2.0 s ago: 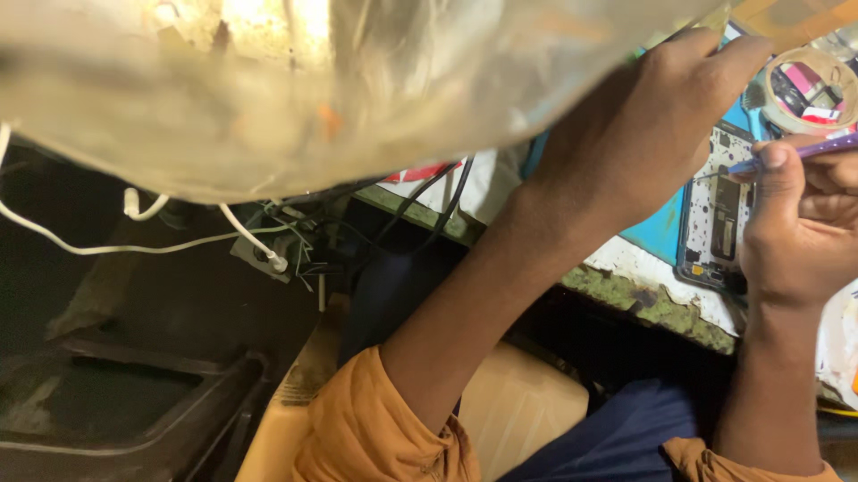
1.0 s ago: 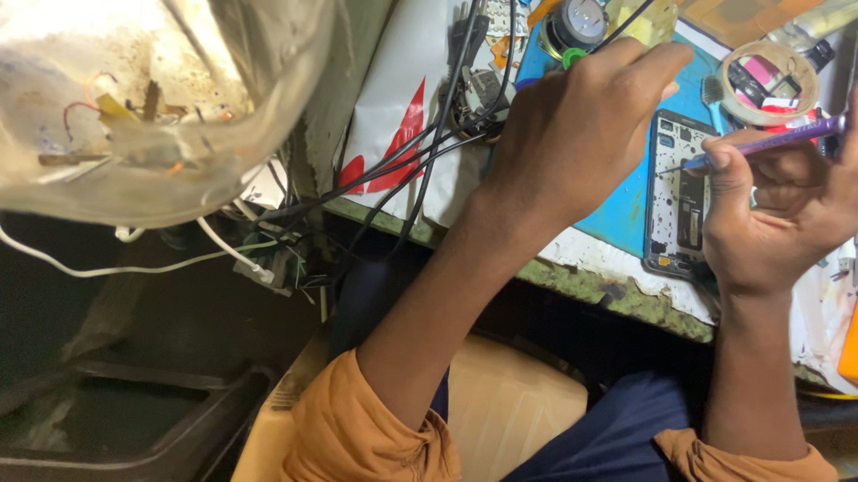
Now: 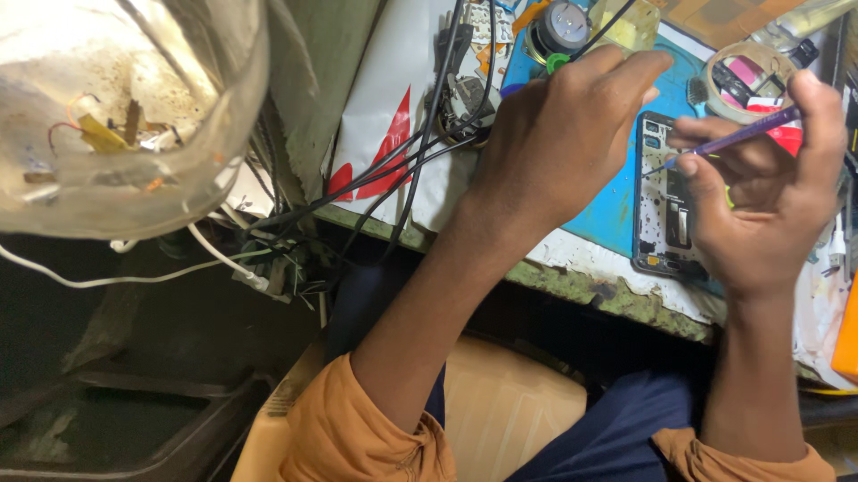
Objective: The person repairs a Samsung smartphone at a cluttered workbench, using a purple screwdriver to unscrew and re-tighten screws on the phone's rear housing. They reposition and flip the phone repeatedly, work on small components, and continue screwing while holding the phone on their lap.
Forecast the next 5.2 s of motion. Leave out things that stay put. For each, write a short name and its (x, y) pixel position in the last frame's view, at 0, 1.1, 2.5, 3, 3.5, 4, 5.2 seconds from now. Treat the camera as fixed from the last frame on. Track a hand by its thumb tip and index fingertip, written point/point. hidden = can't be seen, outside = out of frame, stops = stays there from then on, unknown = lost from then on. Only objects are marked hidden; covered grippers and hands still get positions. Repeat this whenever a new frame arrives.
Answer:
purple screwdriver: (735, 137) (728, 129) (712, 124) (726, 143) (674, 140) (684, 140) (797, 180)
left hand: (650, 91)/(664, 57) (634, 96)/(654, 67) (635, 98)/(655, 77) (640, 59)/(656, 28) (643, 64)/(658, 34) (645, 76)/(661, 47) (630, 219)/(666, 209)
right hand: (697, 163)/(801, 98) (691, 153)/(763, 94) (680, 145)/(742, 78) (672, 163)/(793, 102) (628, 158)/(736, 93) (650, 157)/(761, 88) (753, 187)/outside

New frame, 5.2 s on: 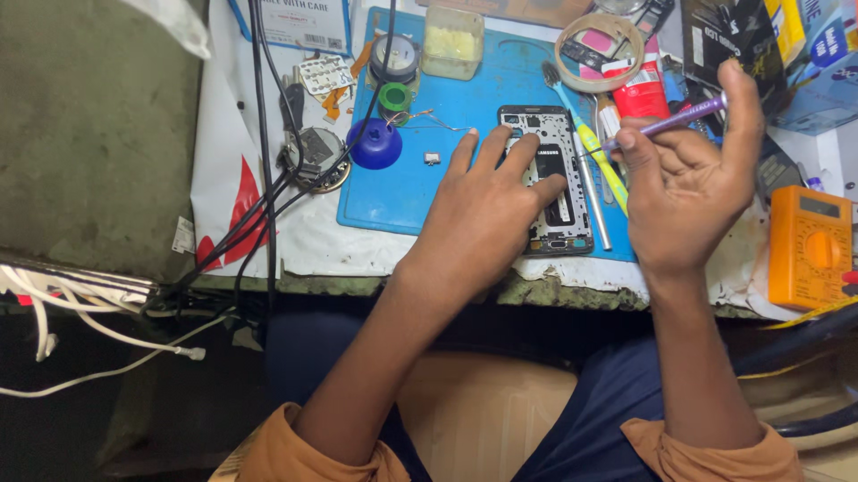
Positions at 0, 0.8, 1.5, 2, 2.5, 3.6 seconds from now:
purple screwdriver: (666, 125) (654, 127) (645, 126) (614, 106) (616, 100) (627, 104)
left hand: (523, 202)/(555, 184) (523, 203)/(557, 184) (518, 205)/(557, 184) (538, 219)/(553, 188) (575, 218)/(559, 194) (575, 218)/(560, 185)
right hand: (633, 141)/(725, 81) (622, 143)/(707, 86) (615, 137)/(695, 82) (589, 134)/(633, 64) (571, 117)/(630, 47) (585, 127)/(646, 51)

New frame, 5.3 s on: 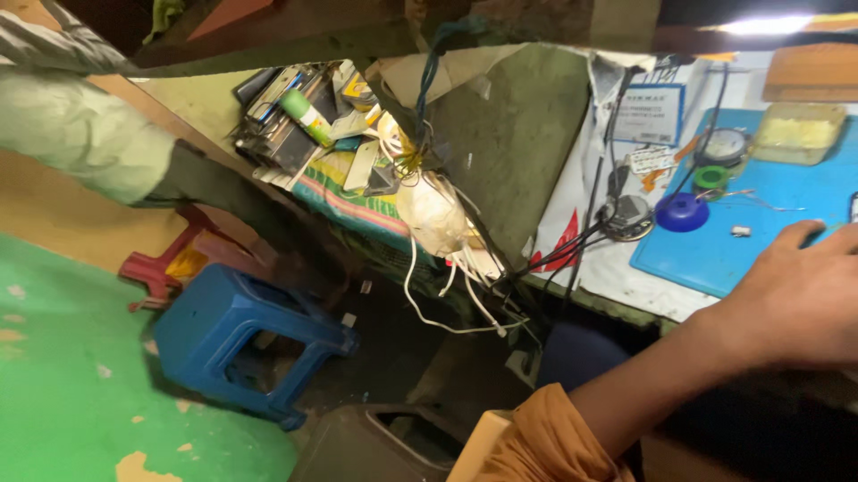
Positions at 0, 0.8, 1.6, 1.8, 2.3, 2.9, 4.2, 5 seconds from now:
right hand: (708, 202)/(729, 128) outside outside outside (855, 248)/outside outside outside outside

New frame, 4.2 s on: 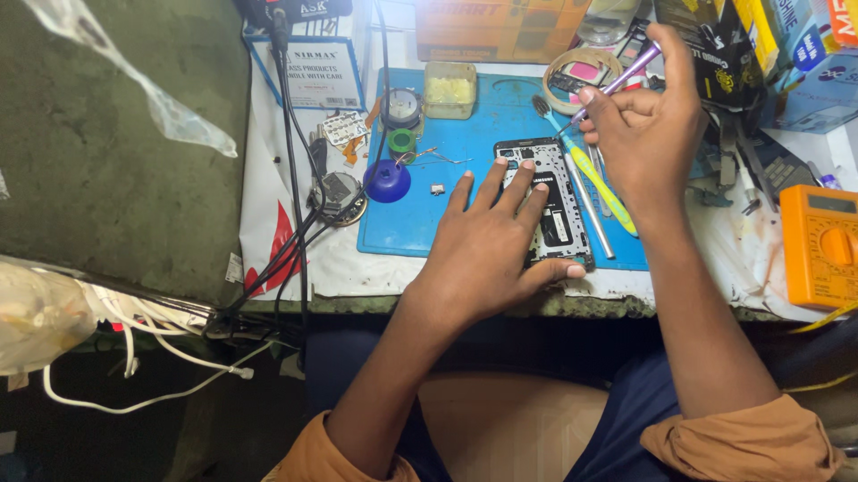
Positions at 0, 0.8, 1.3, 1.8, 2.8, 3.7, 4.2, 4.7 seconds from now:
purple screwdriver: (617, 83) (616, 85) (609, 86) (581, 82) (500, 118) (556, 49) (600, 75) (600, 78)
right hand: (585, 98)/(648, 37) (587, 98)/(647, 38) (579, 96)/(637, 35) (558, 103)/(583, 26) (503, 114)/(523, 90) (536, 63)/(550, 2) (586, 98)/(634, 29) (585, 99)/(632, 31)

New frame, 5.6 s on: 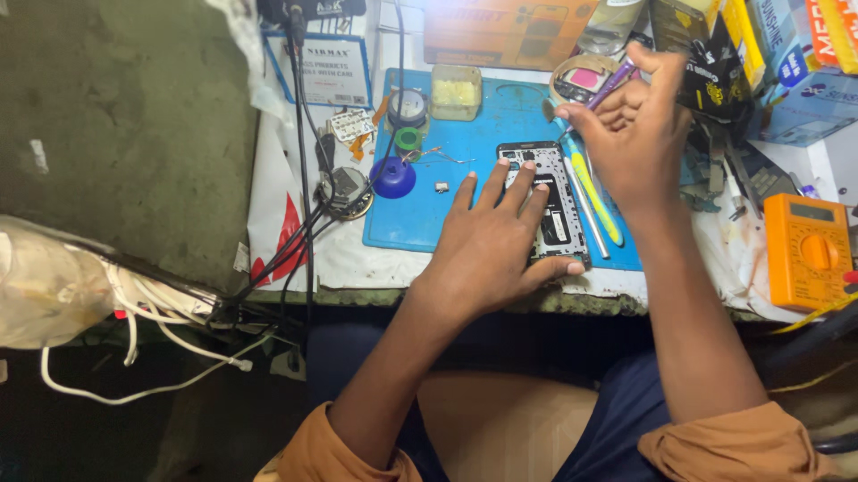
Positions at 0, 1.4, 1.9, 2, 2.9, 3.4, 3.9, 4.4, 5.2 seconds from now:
purple screwdriver: (602, 92) (577, 104) (582, 116) (579, 122) (603, 202) (596, 209) (591, 225) (595, 228) (599, 242)
Samsung smartphone with back removed: (544, 208) (544, 216) (548, 241) (549, 243) (544, 325) (539, 327) (534, 334) stops
left hand: (580, 270)/(539, 187) (561, 299)/(537, 200) (547, 324)/(546, 236) (550, 316)/(551, 241) (545, 382)/(553, 346) (530, 378)/(549, 350) (529, 366)/(550, 355) (537, 370)/(546, 355) (534, 381)/(548, 366)
right hand: (570, 107)/(628, 53) (558, 127)/(597, 61) (556, 145)/(599, 76) (563, 141)/(594, 76) (587, 233)/(629, 167) (583, 239)/(623, 179) (572, 253)/(614, 197) (568, 247)/(627, 193) (569, 257)/(594, 231)

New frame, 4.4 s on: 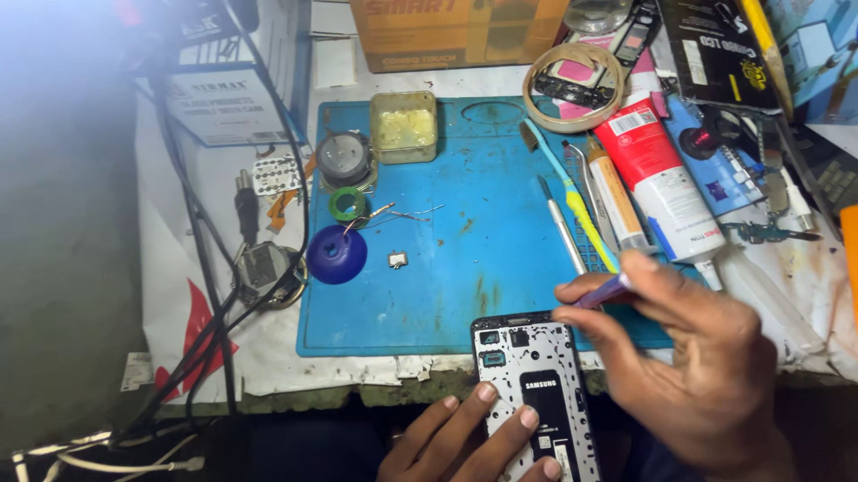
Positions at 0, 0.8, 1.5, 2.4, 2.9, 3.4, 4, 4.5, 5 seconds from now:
purple screwdriver: (603, 292) (612, 294) (631, 286) (545, 207) (668, 226) (734, 376) (710, 403) (692, 419) (726, 420)
Samsung smartphone with back removed: (536, 412) (540, 411) (544, 422) (547, 403) (545, 405) (534, 384) stops
left hand: (544, 455)/(553, 442) (540, 469)/(556, 458) outside/(551, 462) outside/(554, 439) outside/(553, 439) outside/(548, 414) outside/(550, 415) outside/(550, 413) outside/(545, 410)
right hand: (569, 310)/(646, 249) (574, 311)/(604, 282) (584, 300)/(629, 281) (519, 222)/(578, 168) (625, 255)/(753, 186) (692, 387)/(844, 362) (669, 387)/(806, 408) (730, 447)/(677, 382) (843, 452)/(691, 396)

